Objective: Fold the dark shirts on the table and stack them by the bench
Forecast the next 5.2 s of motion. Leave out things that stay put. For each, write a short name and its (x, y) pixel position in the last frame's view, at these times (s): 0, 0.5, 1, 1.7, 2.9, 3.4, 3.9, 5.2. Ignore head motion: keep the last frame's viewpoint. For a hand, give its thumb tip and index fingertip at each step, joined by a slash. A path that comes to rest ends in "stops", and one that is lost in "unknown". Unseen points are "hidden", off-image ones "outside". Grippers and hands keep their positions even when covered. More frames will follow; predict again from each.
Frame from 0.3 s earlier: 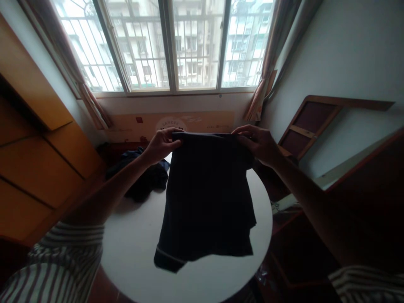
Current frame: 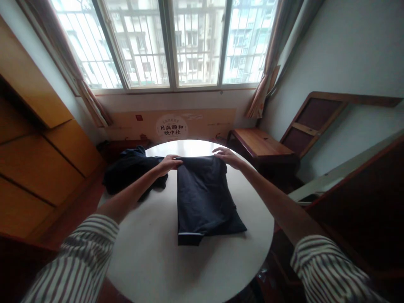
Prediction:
blue-gray shirt: (206, 199) (205, 200) (203, 196) (207, 217) (200, 195) (201, 195) (199, 197) (206, 208)
left hand: (186, 162)/(184, 162) (186, 170)/(183, 167) (178, 178)/(182, 175) (198, 232)/(203, 219) (184, 213)/(189, 201) (180, 184)/(179, 184) (188, 187)/(194, 182) (192, 212)/(182, 219)
right hand: (213, 155)/(212, 153) (205, 167)/(207, 164) (221, 174)/(215, 170) (216, 217)/(206, 202) (229, 210)/(213, 201) (217, 180)/(218, 179) (203, 192)/(199, 184) (214, 178)/(212, 178)

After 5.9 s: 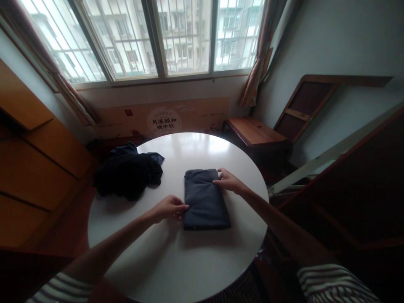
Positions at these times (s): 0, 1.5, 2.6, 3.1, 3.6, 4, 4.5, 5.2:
blue-gray shirt: (206, 199) (235, 158) (238, 155) stops
black polo shirt with striped sleeve: (126, 175) (126, 175) (150, 168) (186, 182) (182, 186) (181, 188) (183, 188) (183, 182)
left hand: (191, 205)/(185, 213) (193, 195)/(195, 198) (153, 154)/(154, 150) (186, 188)/(188, 173) unknown
right hand: (210, 182)/(214, 172) (224, 163)/(220, 155) (195, 180)/(193, 169) (201, 177)/(201, 169) (213, 161)/(212, 152) (206, 171)/(208, 152) (216, 166)/(212, 164) (202, 174)/(200, 169)

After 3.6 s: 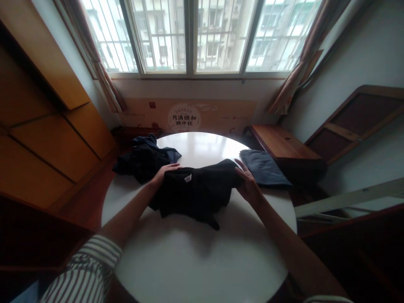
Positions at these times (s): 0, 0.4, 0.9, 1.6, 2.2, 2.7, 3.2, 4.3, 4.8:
black polo shirt with striped sleeve: (197, 190) (196, 192) (198, 192) (197, 186) (207, 192) (208, 195) (212, 201) (203, 219) (202, 219)
right hand: (235, 169)/(234, 159) (226, 180)/(230, 159) (236, 175)/(232, 172) (220, 180)/(217, 175) (213, 198)/(214, 169) (224, 192)/(216, 180) (231, 178)/(226, 167) (221, 195)/(222, 179) (219, 194)/(215, 188)

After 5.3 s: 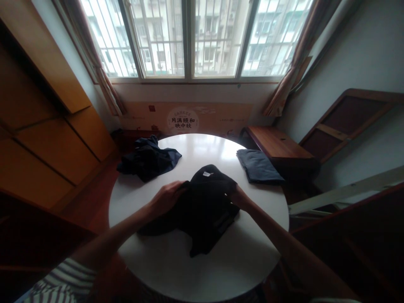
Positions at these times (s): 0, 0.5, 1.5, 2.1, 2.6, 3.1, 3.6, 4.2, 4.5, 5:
black polo shirt with striped sleeve: (202, 209) (188, 186) (202, 207) (204, 214) (205, 212) (203, 210) (204, 211) (202, 211) (203, 210) (203, 207)
left hand: (184, 190)/(188, 188) (171, 148)/(166, 146) (185, 232)/(184, 236) (198, 167)/(197, 164) (201, 161)/(197, 160) (182, 139)/(182, 144) (189, 162)/(187, 160) (170, 140)/(167, 133) (162, 133)/(161, 125) (169, 208)/(173, 202)

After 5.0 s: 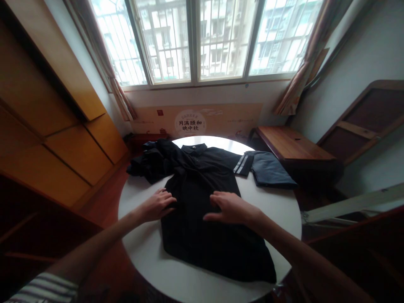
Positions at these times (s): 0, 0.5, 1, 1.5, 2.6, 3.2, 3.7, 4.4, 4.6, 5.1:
black polo shirt with striped sleeve: (207, 210) (201, 214) (203, 208) (205, 201) (208, 208) (205, 203) (203, 214) (204, 211) stops
left hand: (174, 210)/(178, 205) (155, 207)/(151, 214) (185, 155)/(185, 151) (187, 145)/(186, 137) (198, 166)/(199, 160) (153, 233)/(157, 230) (146, 246)/(147, 243) (177, 155)/(173, 152) (175, 150)/(173, 150) (176, 149)/(173, 147)
right hand: (209, 220)/(213, 207) (239, 248)/(240, 251) (217, 151)/(221, 147) (226, 143)/(226, 138) (250, 155)/(253, 151) (283, 276)/(260, 268) (271, 271)/(257, 275) (194, 187)/(193, 187) stops

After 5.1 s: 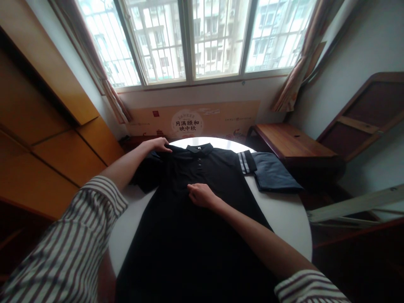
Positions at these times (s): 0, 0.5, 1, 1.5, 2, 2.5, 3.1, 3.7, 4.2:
left hand: (172, 153)/(168, 151) (165, 149)/(164, 146) (196, 164)/(192, 158) unknown
right hand: (191, 194)/(190, 194) (191, 194)/(189, 194) (192, 196)/(190, 193) (212, 160)/(215, 154) (217, 186)/(213, 178) outside/(251, 286) outside/(251, 297) outside/(256, 295) unknown

